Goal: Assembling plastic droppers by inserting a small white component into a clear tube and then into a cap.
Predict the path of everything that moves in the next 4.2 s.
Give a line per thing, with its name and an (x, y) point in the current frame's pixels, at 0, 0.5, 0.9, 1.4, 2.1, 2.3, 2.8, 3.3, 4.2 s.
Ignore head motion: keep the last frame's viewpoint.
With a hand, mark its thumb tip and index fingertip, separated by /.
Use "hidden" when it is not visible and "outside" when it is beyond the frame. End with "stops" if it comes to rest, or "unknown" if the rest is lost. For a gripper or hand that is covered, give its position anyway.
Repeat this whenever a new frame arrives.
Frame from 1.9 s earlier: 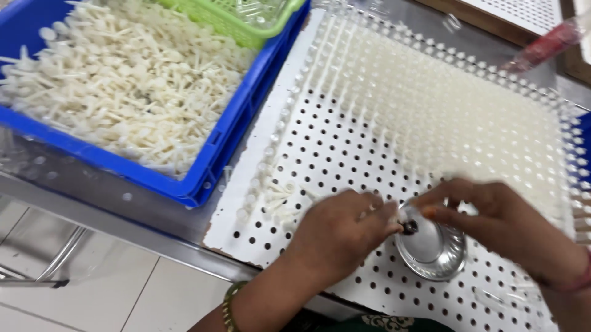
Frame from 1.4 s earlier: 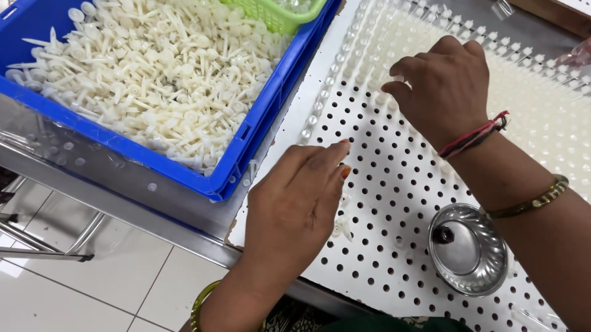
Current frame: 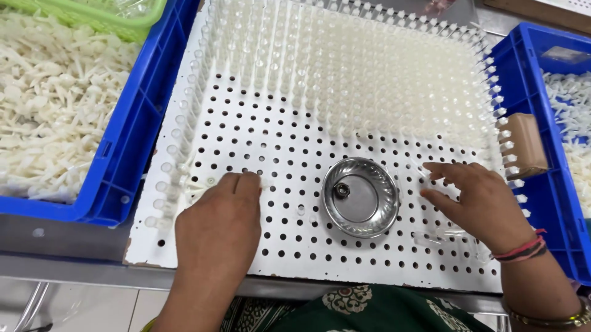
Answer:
clear plastic tube: (422, 172) (442, 166) (412, 170) (349, 184) (387, 197) (374, 198) (293, 109) hidden hidden
white pointed cap: hidden (286, 198) (291, 205) (297, 210) (350, 209) (354, 206) (279, 118) hidden hidden
left hand: (252, 195)/(250, 190) (282, 207)/(277, 201) (288, 212)/(285, 209) (293, 218)/(292, 213) (341, 216)/(348, 213) (337, 217)/(337, 206) (252, 168)/(240, 150) (200, 190)/(206, 172) (251, 197)/(253, 180)
right hand: (424, 193)/(425, 170) (450, 175)/(457, 160) (423, 176)/(428, 164) (366, 188)/(362, 172) (410, 199)/(392, 187) (407, 195)/(389, 183) (305, 115)/(305, 106) (243, 60)/(243, 51) (413, 193)/(411, 164)

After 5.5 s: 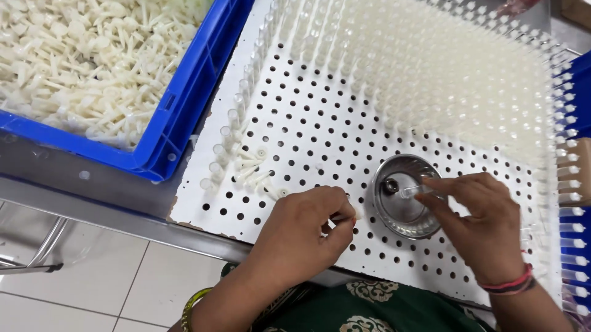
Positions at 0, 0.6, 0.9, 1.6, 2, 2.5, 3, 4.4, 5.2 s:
clear plastic tube: (416, 189) (407, 178) (420, 188) (383, 166) (306, 39) hidden hidden hidden hidden
white pointed cap: (356, 216) (351, 202) (373, 203) (365, 168) hidden hidden hidden hidden hidden
clear plastic tube: hidden hidden hidden hidden hidden hidden hidden (397, 184) (407, 198)
white pointed cap: hidden hidden hidden hidden hidden hidden hidden (344, 213) (387, 199)
left hand: (349, 224)/(346, 218) (343, 210)/(343, 199) (368, 208)/(367, 202) (349, 183)/(358, 162) (252, 132)/(241, 107) (259, 167)/(266, 156) (266, 199)/(276, 187) (340, 222)/(334, 219) (369, 216)/(383, 194)
right hand: (421, 199)/(427, 182) (407, 188)/(416, 175) (434, 194)/(434, 180) (405, 156)/(394, 150) (296, 47)/(313, 35) (330, 37)/(333, 29) (522, 240)/(520, 226) (405, 194)/(404, 178) (431, 195)/(414, 187)

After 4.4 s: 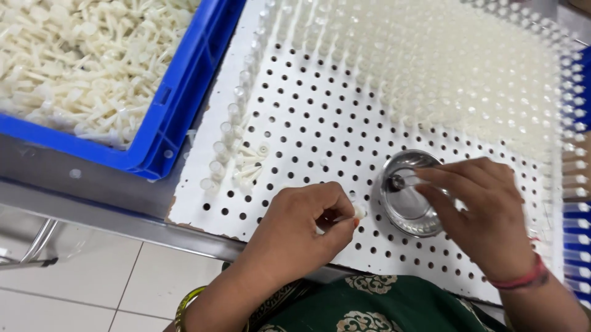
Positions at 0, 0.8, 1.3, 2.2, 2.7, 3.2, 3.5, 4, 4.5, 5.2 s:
clear plastic tube: (413, 180) (425, 197) (337, 37) hidden hidden hidden hidden hidden hidden hidden
white pointed cap: (357, 212) (404, 197) hidden hidden hidden hidden hidden hidden hidden hidden
clear plastic tube: hidden hidden hidden hidden hidden (416, 188) (408, 178) (448, 190) (426, 189) (280, 21)
white pointed cap: hidden hidden hidden hidden hidden (363, 228) (361, 224) (410, 203) (405, 189) hidden
left hand: (353, 222)/(346, 218) (386, 218)/(403, 195) (276, 133)/(271, 109) (256, 191)/(263, 162) (321, 197)/(328, 181) (363, 236)/(354, 232) (358, 229)/(357, 219) (398, 211)/(402, 206) (387, 208)/(405, 193) (216, 107)/(201, 75)
right hand: (421, 191)/(421, 175) (450, 193)/(430, 184) (323, 43)/(338, 31) (436, 95)/(441, 79) (501, 248)/(510, 222) (430, 192)/(434, 178) (412, 187)/(416, 172) (468, 196)/(462, 182) (445, 192)/(429, 180) (272, 28)/(284, 16)

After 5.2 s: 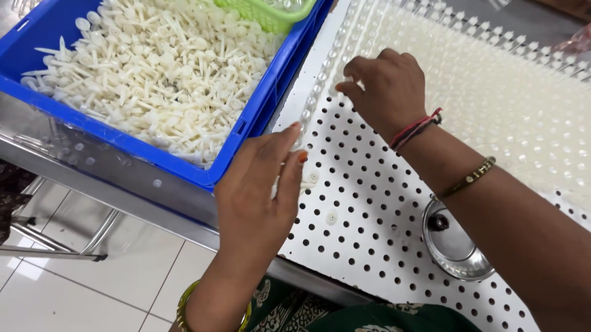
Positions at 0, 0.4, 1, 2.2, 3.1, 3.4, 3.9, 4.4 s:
clear plastic tube: hidden hidden hidden (466, 228) (419, 151) hidden hidden hidden
white pointed cap: (331, 218) hidden hidden (420, 243) (404, 157) hidden hidden hidden
left hand: (303, 156)/(298, 132) (339, 232)/(338, 231) (409, 274)/(385, 261) (415, 252)/(415, 243) (402, 213)/(396, 186) (302, 154)/(297, 127) (296, 174)/(289, 151) (340, 233)/(340, 213)
right hand: (340, 86)/(351, 77) (529, 186)/(536, 173) outside (476, 235)/(484, 222) (428, 150)/(427, 146) (356, 84)/(372, 73) (299, 193)/(310, 154) (354, 199)/(342, 182)

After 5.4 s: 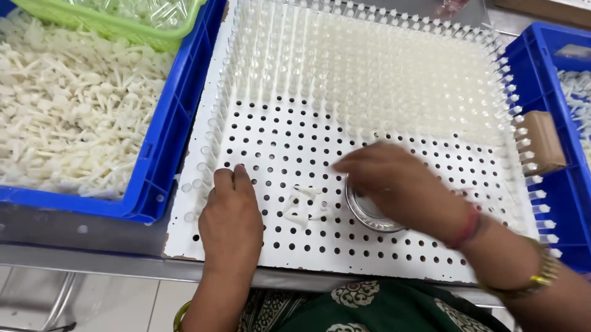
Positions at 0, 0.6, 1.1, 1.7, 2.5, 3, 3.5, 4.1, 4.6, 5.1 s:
clear plastic tube: hidden hidden (509, 232) (458, 219) (362, 180) (393, 198) (354, 188) hidden hidden hidden
white pointed cap: hidden hidden hidden hidden (310, 217) (366, 213) (342, 194) hidden hidden hidden
clear plastic tube: hidden hidden hidden hidden hidden hidden hidden hidden (475, 198) (490, 203)
left hand: (242, 194)/(237, 170) (282, 206)/(283, 192) (315, 224)/(313, 214) (319, 253)/(317, 245) (307, 228)/(306, 216) (356, 221)/(363, 218) (331, 207)/(332, 192) (289, 181)/(281, 171) (297, 209)/(298, 182) (305, 227)/(296, 233)
right hand: (352, 185)/(337, 171) (476, 235)/(478, 221) (497, 238)/(503, 224) (461, 227)/(468, 211) (371, 185)/(371, 173) (408, 194)/(398, 184) (374, 179)/(364, 174) (287, 92)/(293, 80) (480, 203)/(488, 193) (477, 211)/(486, 193)

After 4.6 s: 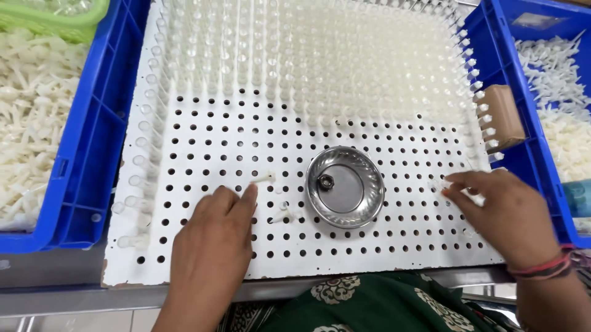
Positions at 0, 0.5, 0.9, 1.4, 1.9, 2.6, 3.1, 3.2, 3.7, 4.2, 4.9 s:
clear plastic tube: (440, 185) (453, 192) (378, 186) (320, 173) (358, 195) (315, 175) (226, 73) hidden hidden hidden hidden
white pointed cap: hidden hidden (272, 222) (267, 213) (322, 211) (302, 183) hidden hidden hidden hidden hidden
white pointed cap: (212, 204) (212, 204) (212, 204) (212, 204) (212, 204) (212, 204) (212, 204) (214, 206) (223, 213) (234, 221) (248, 239)
left hand: (250, 214)/(249, 185) (261, 234)/(251, 240) (268, 227)/(261, 226) (263, 222)/(261, 212) (313, 219)/(317, 209) (286, 208)/(289, 184) (172, 193)/(166, 174) (181, 204)/(179, 182) (236, 224)/(237, 202) (241, 227)/(238, 218) (261, 231)/(258, 230)
right hand: (445, 191)/(452, 180) (441, 201)/(448, 181) (383, 196)/(388, 177) (330, 178)/(328, 165) (378, 193)/(362, 182) (337, 166)/(324, 168) (221, 83)/(231, 69) (239, 85)/(246, 70) (465, 201)/(473, 193) (462, 200)/(460, 175) (370, 193)/(372, 176)

